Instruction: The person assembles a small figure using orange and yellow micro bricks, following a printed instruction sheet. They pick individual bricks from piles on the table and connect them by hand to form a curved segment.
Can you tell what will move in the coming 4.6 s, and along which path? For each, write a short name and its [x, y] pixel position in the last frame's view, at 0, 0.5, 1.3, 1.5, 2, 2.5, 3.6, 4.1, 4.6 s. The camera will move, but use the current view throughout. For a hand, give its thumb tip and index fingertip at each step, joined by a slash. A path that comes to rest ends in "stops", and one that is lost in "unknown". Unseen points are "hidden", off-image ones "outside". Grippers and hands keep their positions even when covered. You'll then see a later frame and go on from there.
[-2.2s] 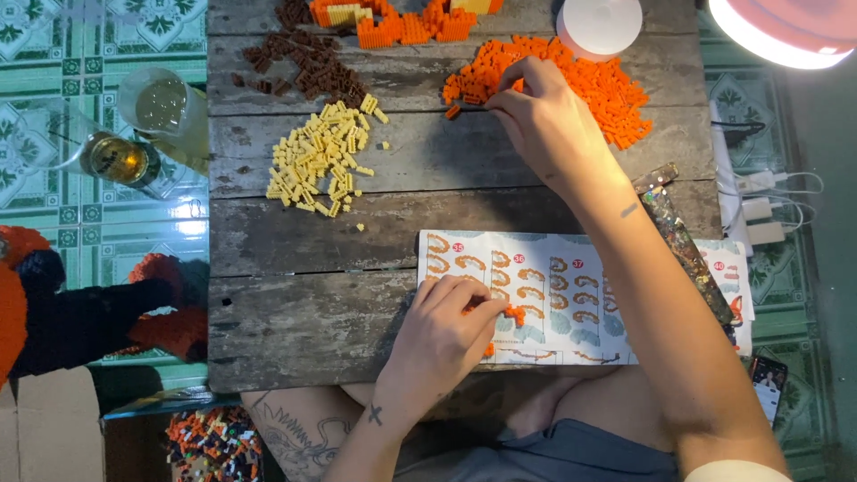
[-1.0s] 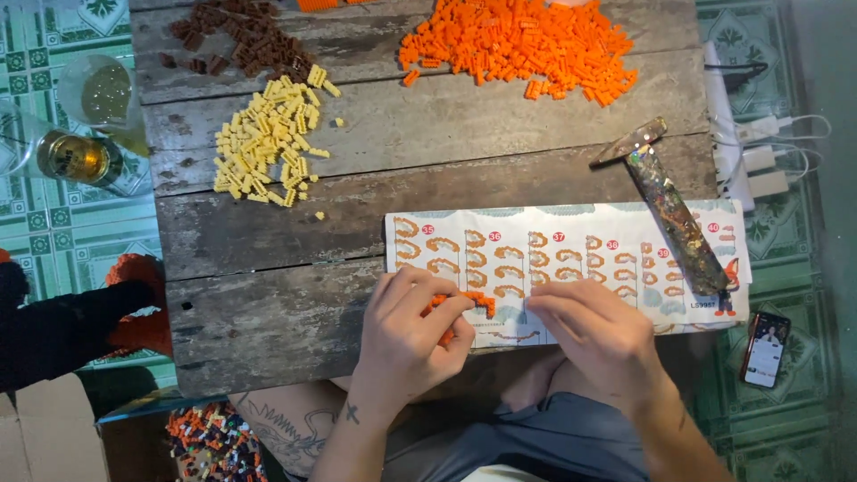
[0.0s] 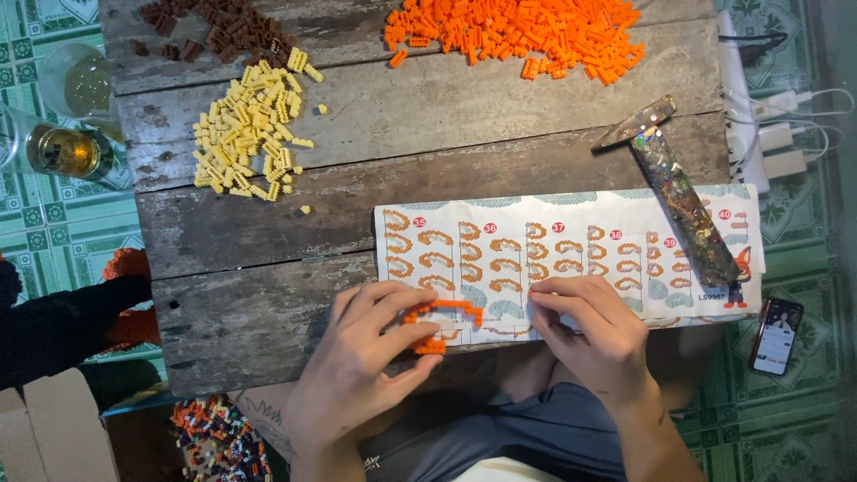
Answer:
curved orange brick segment: [439, 316] [383, 299] [419, 284] [424, 285] [425, 287] [424, 287] [420, 288] [431, 292] [458, 251]
small orange brick: hidden hidden hidden hidden [464, 299] [461, 301] [458, 298] [472, 293] [496, 264]
left hand: [433, 361]/[435, 331] [383, 355]/[384, 321] [432, 327]/[441, 293] [437, 323]/[449, 292] [437, 324]/[448, 293] [436, 323]/[448, 292] [432, 325]/[446, 293] [344, 293]/[349, 272] [300, 216]/[300, 202]
right hand: [534, 306]/[536, 300] [533, 306]/[535, 300] [511, 319]/[511, 309] [476, 320]/[478, 311] [469, 320]/[470, 310] [468, 318]/[469, 309] [466, 328]/[458, 305] [475, 314]/[480, 307] [457, 210]/[453, 192]

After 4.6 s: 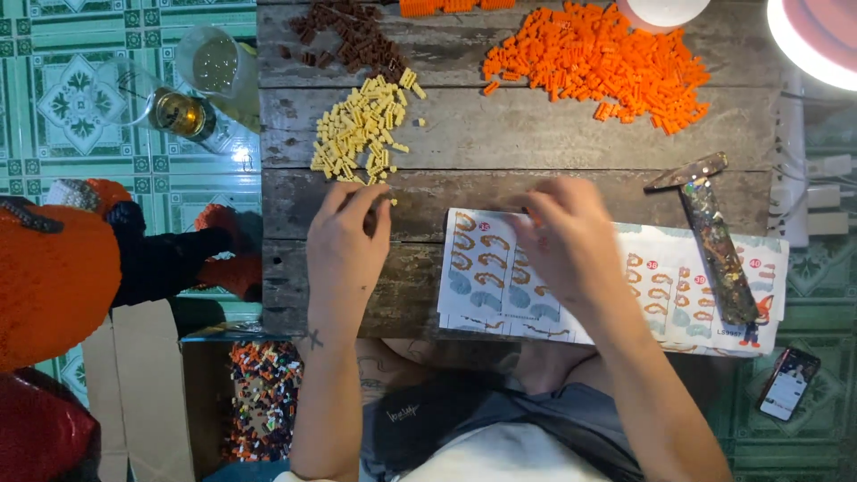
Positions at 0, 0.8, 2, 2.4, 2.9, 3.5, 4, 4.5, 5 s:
curved orange brick segment: [504, 249] [553, 199] stops
yellow micro brick piece: [392, 202] hidden [491, 262] [492, 261] [487, 273] stops
small orange brick: [535, 266] [577, 233] stops
left hand: [384, 201]/[385, 189] [484, 273]/[487, 271] [487, 268]/[487, 262] [487, 269]/[488, 263] [434, 246]/[441, 244] [395, 202]/[399, 199] [402, 241]/[410, 226] [377, 196]/[375, 192] [497, 256]/[500, 252]
right hand: [513, 216]/[513, 201] [521, 270]/[517, 264] [496, 278]/[495, 268] [495, 281]/[493, 266] [496, 285]/[489, 270] [539, 276]/[527, 263] [530, 285]/[522, 273] [547, 274]/[537, 260] [524, 263]/[516, 252]

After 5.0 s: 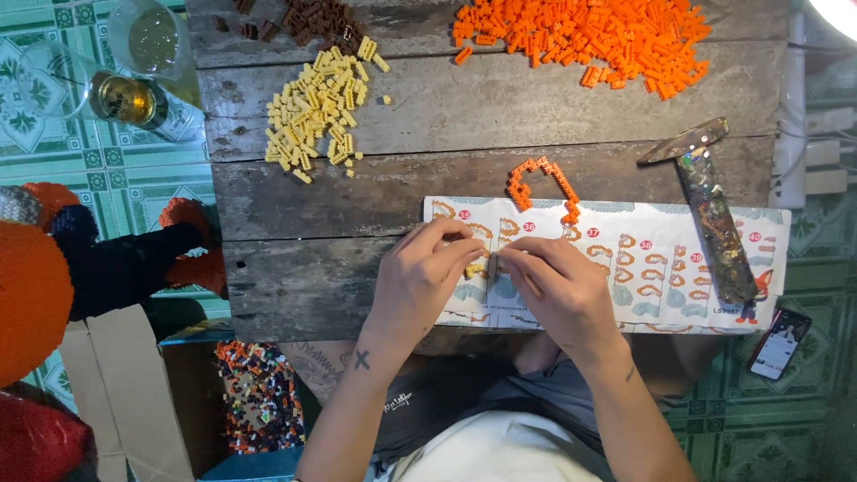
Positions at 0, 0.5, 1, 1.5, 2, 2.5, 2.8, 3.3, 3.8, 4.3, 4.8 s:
left hand: [480, 251]/[483, 248] [478, 248]/[481, 241] [474, 247]/[477, 241] [474, 247]/[476, 242] [473, 249]/[476, 240] [468, 275]/[469, 270] [466, 271]/[470, 267] [466, 272]/[471, 266] [466, 270]/[471, 264] [442, 263]/[447, 260] [372, 181]/[369, 182]
right hand: [511, 256]/[502, 245] [499, 247]/[493, 237] [497, 251]/[492, 240] [497, 254]/[489, 244] [497, 254]/[486, 245] [506, 262]/[500, 250] [499, 263]/[495, 254] [487, 265]/[486, 255] [490, 266]/[481, 256] [500, 270]/[493, 263] [508, 261]/[499, 255]

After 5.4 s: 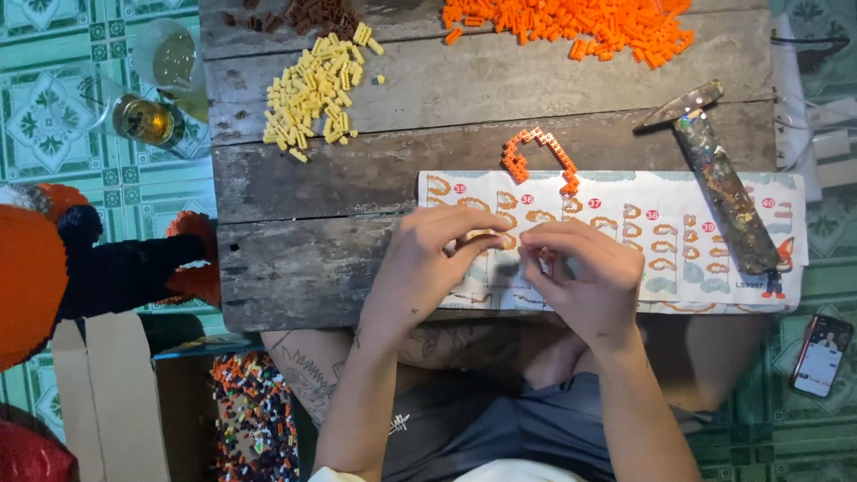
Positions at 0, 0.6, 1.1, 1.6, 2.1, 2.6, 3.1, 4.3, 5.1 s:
curved orange brick segment: [538, 155] [538, 155] [538, 155] [538, 155] [538, 155] [538, 155] [524, 147] [484, 263] [489, 264]
yellow micro brick piece: [509, 241] [498, 233] [499, 232] [500, 231] [497, 228] [500, 232] [535, 246] [598, 228] [571, 232]
small orange brick: [569, 190] [569, 190] [569, 190] [569, 190] [569, 190] [569, 190] [559, 161] [524, 271] [528, 279]
left hand: [502, 243]/[510, 227] [490, 237]/[494, 233] [491, 235]/[495, 231] [492, 236]/[495, 232] [493, 235]/[497, 231] [491, 220]/[497, 210] [503, 176]/[501, 158] [470, 300]/[470, 280] [470, 297]/[469, 276]
right hand: [521, 247]/[521, 236] [508, 242]/[509, 228] [513, 240]/[509, 233] [508, 241]/[509, 232] [499, 241]/[503, 231] [515, 245]/[513, 237] [562, 260]/[558, 253] [601, 263]/[611, 255] [588, 259]/[593, 244]

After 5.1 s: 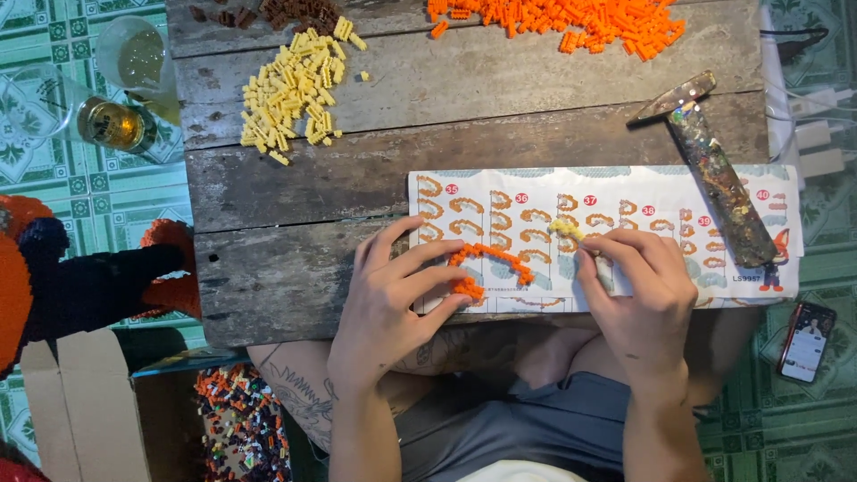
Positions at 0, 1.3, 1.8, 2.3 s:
yellow micro brick piece: [568, 230] [486, 269] stops
right hand: [586, 258]/[591, 242] [511, 286]/[510, 275] stops

